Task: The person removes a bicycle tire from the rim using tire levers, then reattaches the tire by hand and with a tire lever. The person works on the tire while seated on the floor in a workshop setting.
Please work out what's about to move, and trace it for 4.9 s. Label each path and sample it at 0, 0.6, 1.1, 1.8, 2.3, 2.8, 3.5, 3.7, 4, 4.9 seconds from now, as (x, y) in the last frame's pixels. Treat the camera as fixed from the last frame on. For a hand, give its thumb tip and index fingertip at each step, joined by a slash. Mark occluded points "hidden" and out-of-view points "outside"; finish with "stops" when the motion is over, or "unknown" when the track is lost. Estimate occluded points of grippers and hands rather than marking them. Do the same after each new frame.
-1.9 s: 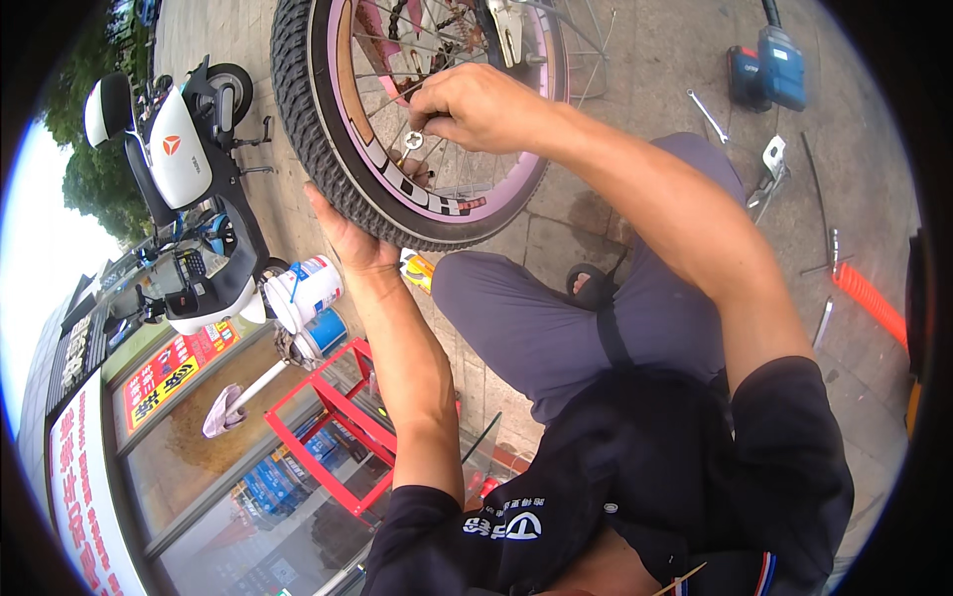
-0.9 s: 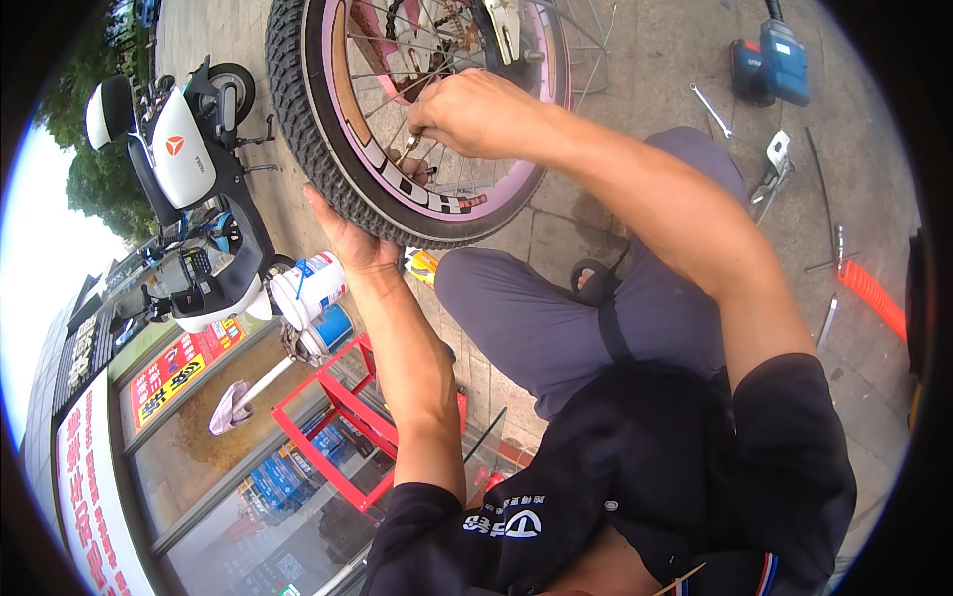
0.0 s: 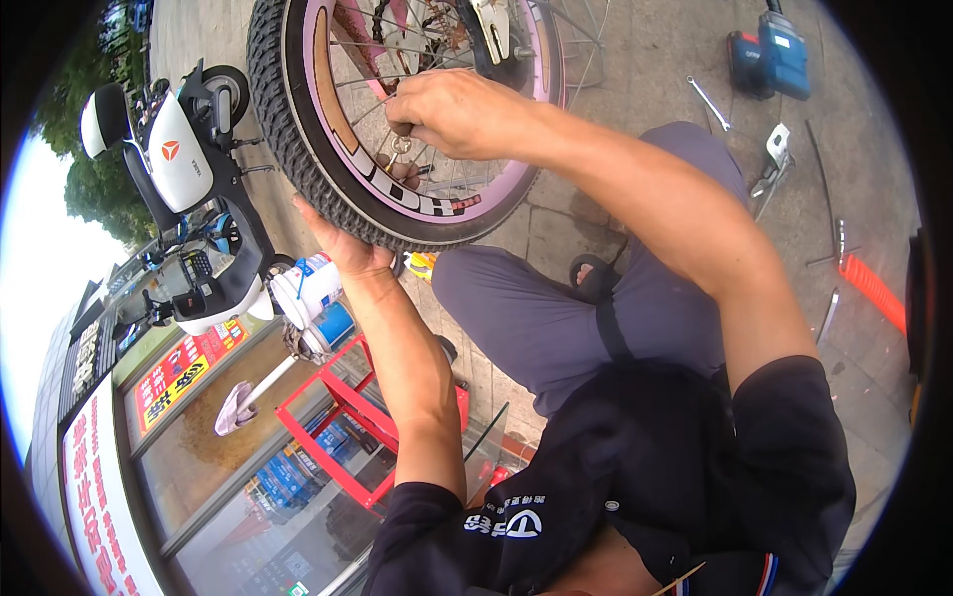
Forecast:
bicycle wheel with pink rim and knobby black tire: (405, 98) (407, 96) (409, 94) (407, 95) (409, 104) (408, 112) (412, 144) (421, 140) (417, 152) (398, 167)
small metal valve key: (402, 145) (396, 145) (399, 142) (415, 130) (432, 73) (647, 44) (671, 131) stops
left hand: (280, 206)/(356, 144) (282, 204)/(353, 137) (282, 200)/(344, 133) (280, 208)/(360, 144) (295, 198)/(376, 151) (419, 208)/(372, 189) (406, 197)/(367, 193) (391, 194)/(369, 188) (393, 184)/(366, 183) (400, 179)/(366, 172)
right hand: (418, 131)/(401, 123) (411, 136)/(395, 135) (414, 150)/(397, 139) (431, 127)/(417, 118) (447, 86)/(435, 78) (658, 60)/(657, 58) (380, 147)/(336, 156) (343, 150)/(313, 150) (362, 146)/(329, 140) (360, 144)/(316, 140)

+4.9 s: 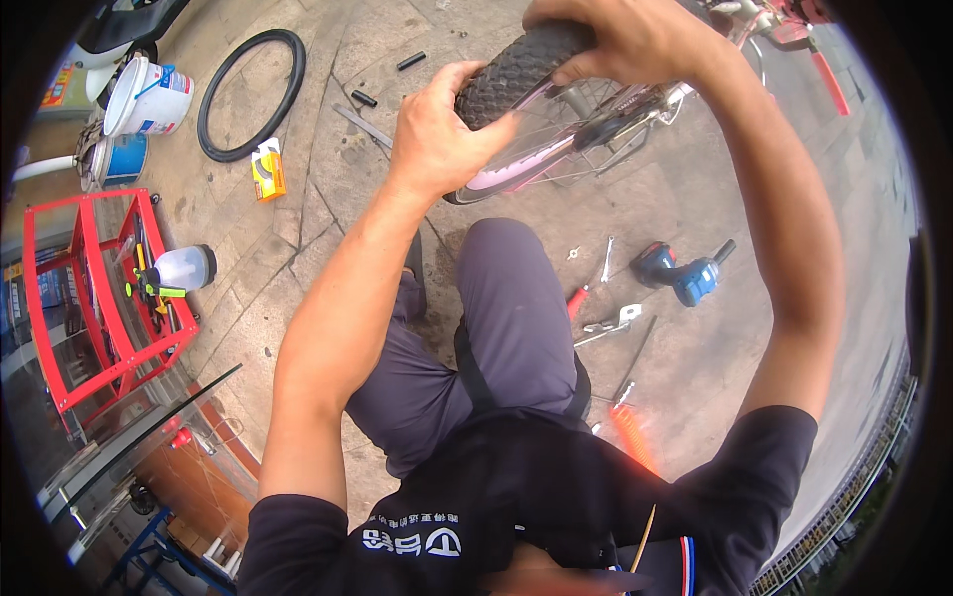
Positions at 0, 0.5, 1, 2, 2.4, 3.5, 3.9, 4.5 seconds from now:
bicycle wheel with pink rim and knobby black tire: (539, 107) (543, 104) (538, 111) (532, 102) (542, 101) (546, 108) (522, 114) (514, 118)
left hand: (516, 109)/(483, 68) (513, 118)/(485, 69) (516, 103)/(478, 66) (509, 110)/(487, 68) (522, 112)/(498, 55) (530, 124)/(502, 57) (521, 102)/(487, 62) (504, 108)/(468, 63)
right hand: (571, 76)/(551, 28) (572, 76)/(553, 33) (583, 70)/(583, 38) (533, 101)/(518, 90) (534, 107)/(519, 89) (534, 103)/(517, 91) (523, 94)/(508, 80) (510, 92)/(498, 80)

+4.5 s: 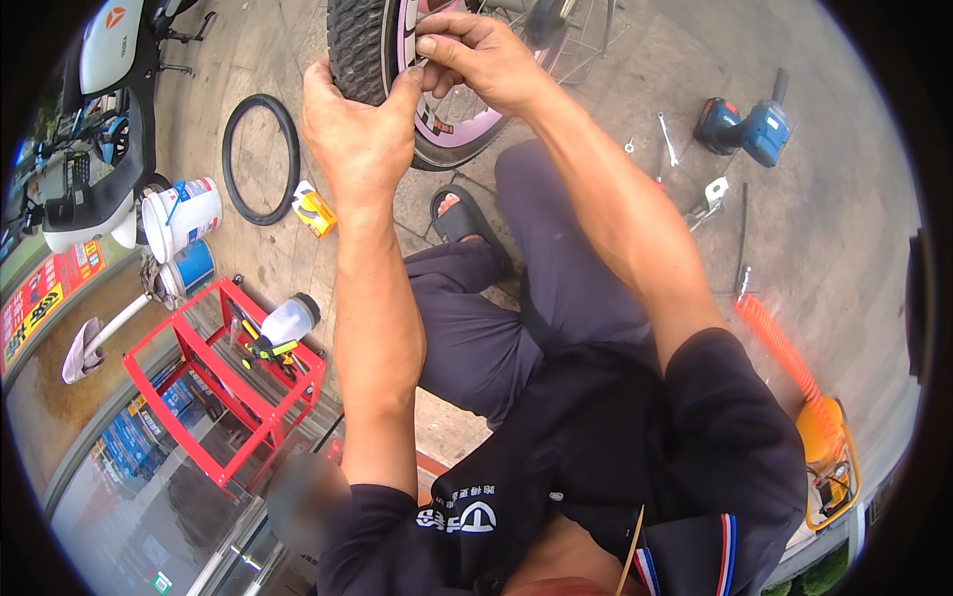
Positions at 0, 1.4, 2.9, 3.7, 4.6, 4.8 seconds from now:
bicycle wheel with pink rim and knobby black tire: (439, 67) (433, 77) (435, 62) (435, 47) (444, 67) (444, 69)
left hand: (411, 70)/(351, 56) (424, 115)/(366, 93) (412, 73)/(368, 52) (392, 71)/(362, 47) (412, 62)/(381, 45) (412, 64)/(380, 46)
right hand: (417, 46)/(405, 41) (422, 35)/(413, 34) (421, 41)/(409, 42) (412, 58)/(407, 40) (435, 50)/(436, 36) (433, 55)/(433, 40)

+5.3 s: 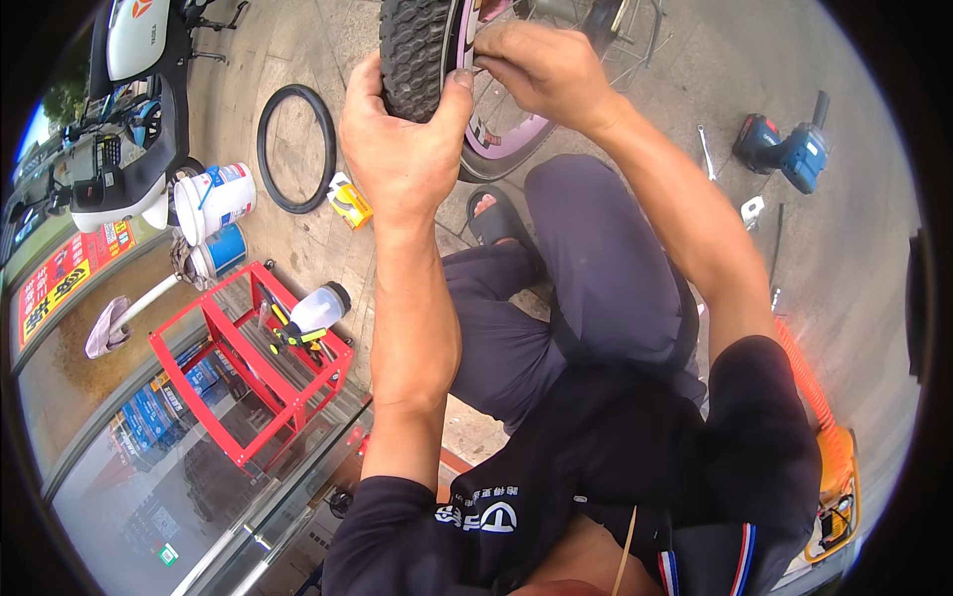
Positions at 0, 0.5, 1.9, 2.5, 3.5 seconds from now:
bicycle wheel with pink rim and knobby black tire: (488, 72) (508, 7) (480, 41) (482, 41) (482, 50)
left hand: (464, 73)/(413, 43) (463, 72)/(418, 40) (446, 79)/(376, 52) (456, 89)/(408, 57) (444, 85)/(405, 54)
right hand: (479, 62)/(473, 44) (505, 59)/(503, 51) (475, 67)/(470, 47) (465, 78)/(457, 55) (463, 64)/(454, 45)

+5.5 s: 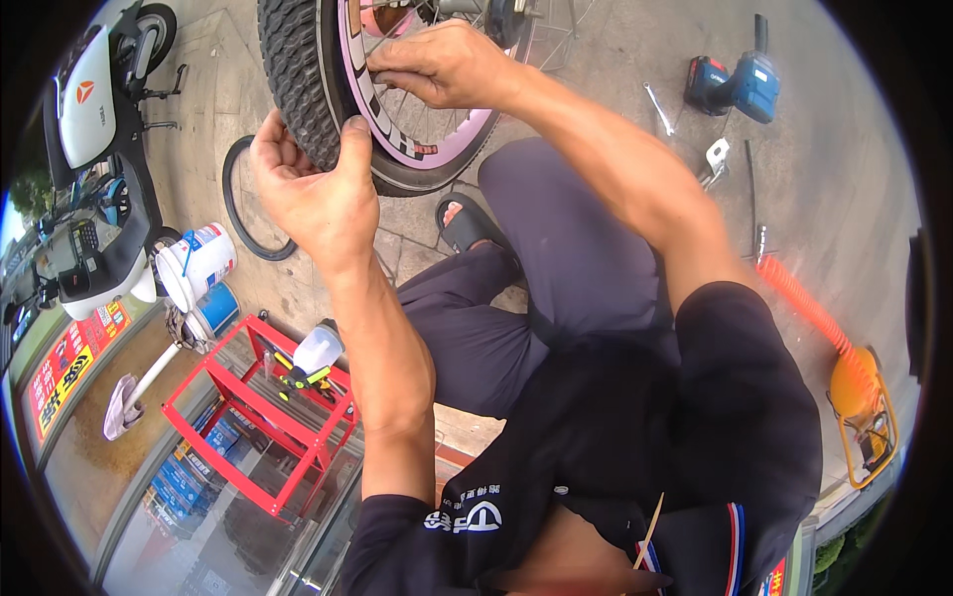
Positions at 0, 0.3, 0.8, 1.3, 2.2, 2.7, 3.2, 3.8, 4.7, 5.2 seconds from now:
bicycle wheel with pink rim and knobby black tire: (395, 77) (393, 80) (389, 71) (378, 72) (379, 78) (391, 85) (401, 69) (413, 99) (407, 76) (398, 69)
left hand: (357, 114)/(287, 104) (355, 117)/(285, 107) (369, 110)/(325, 83) (368, 112)/(327, 88) (371, 108)/(332, 87) (378, 115)/(322, 94) (363, 116)/(341, 87) (358, 104)/(326, 83) (302, 133)/(274, 119) (259, 142)/(236, 126)
right hand: (378, 85)/(366, 72) (379, 91)/(360, 77) (377, 100)/(364, 80) (378, 98)/(364, 80) (378, 101)/(361, 81) (386, 96)/(372, 79) (409, 85)/(397, 73) (674, 128)/(674, 124) (712, 262)/(714, 268) (727, 314)/(736, 316)

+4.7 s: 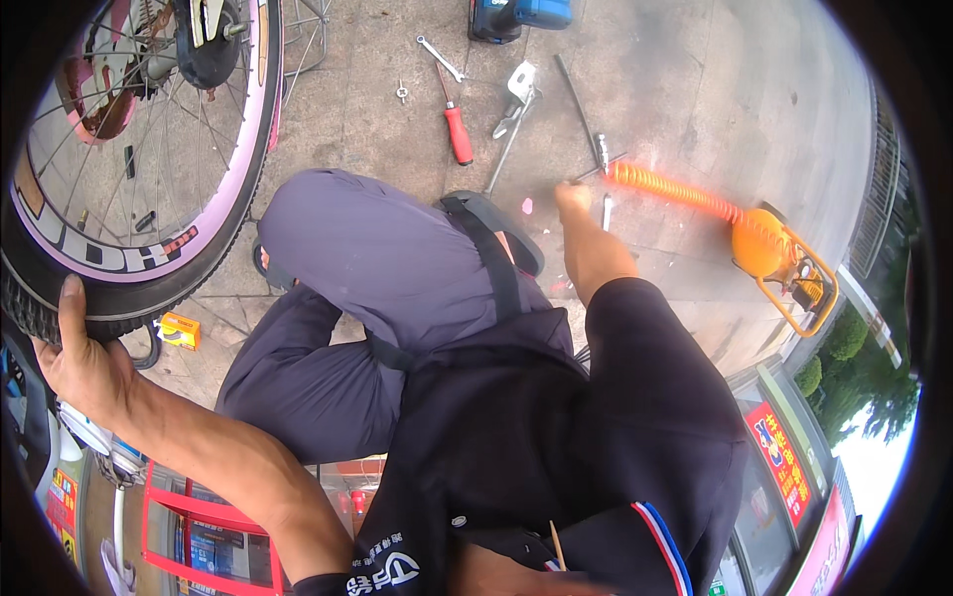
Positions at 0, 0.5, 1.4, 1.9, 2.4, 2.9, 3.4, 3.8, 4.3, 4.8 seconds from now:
bicycle wheel with pink rim and knobby black tire: (141, 156) (148, 141) (95, 124) (70, 168) (80, 169) (74, 190) (88, 188) (100, 214) (110, 224) (121, 231)
long flat steel tire lever: (606, 213) (606, 211) (484, 78) hidden hidden hidden hidden hidden hidden (62, 260)
left hand: (73, 279)/(53, 274) (55, 300)/(37, 289) (97, 215)/(75, 200) (85, 220)/(67, 196) (85, 219)/(61, 195) (70, 236)/(59, 200) (72, 236)/(57, 204) (71, 246)/(54, 209) (72, 247)/(58, 212) (80, 244)/(61, 210)
right hand: (559, 181)/(564, 186) (594, 225)/(605, 223) (581, 123)/(569, 91) unknown

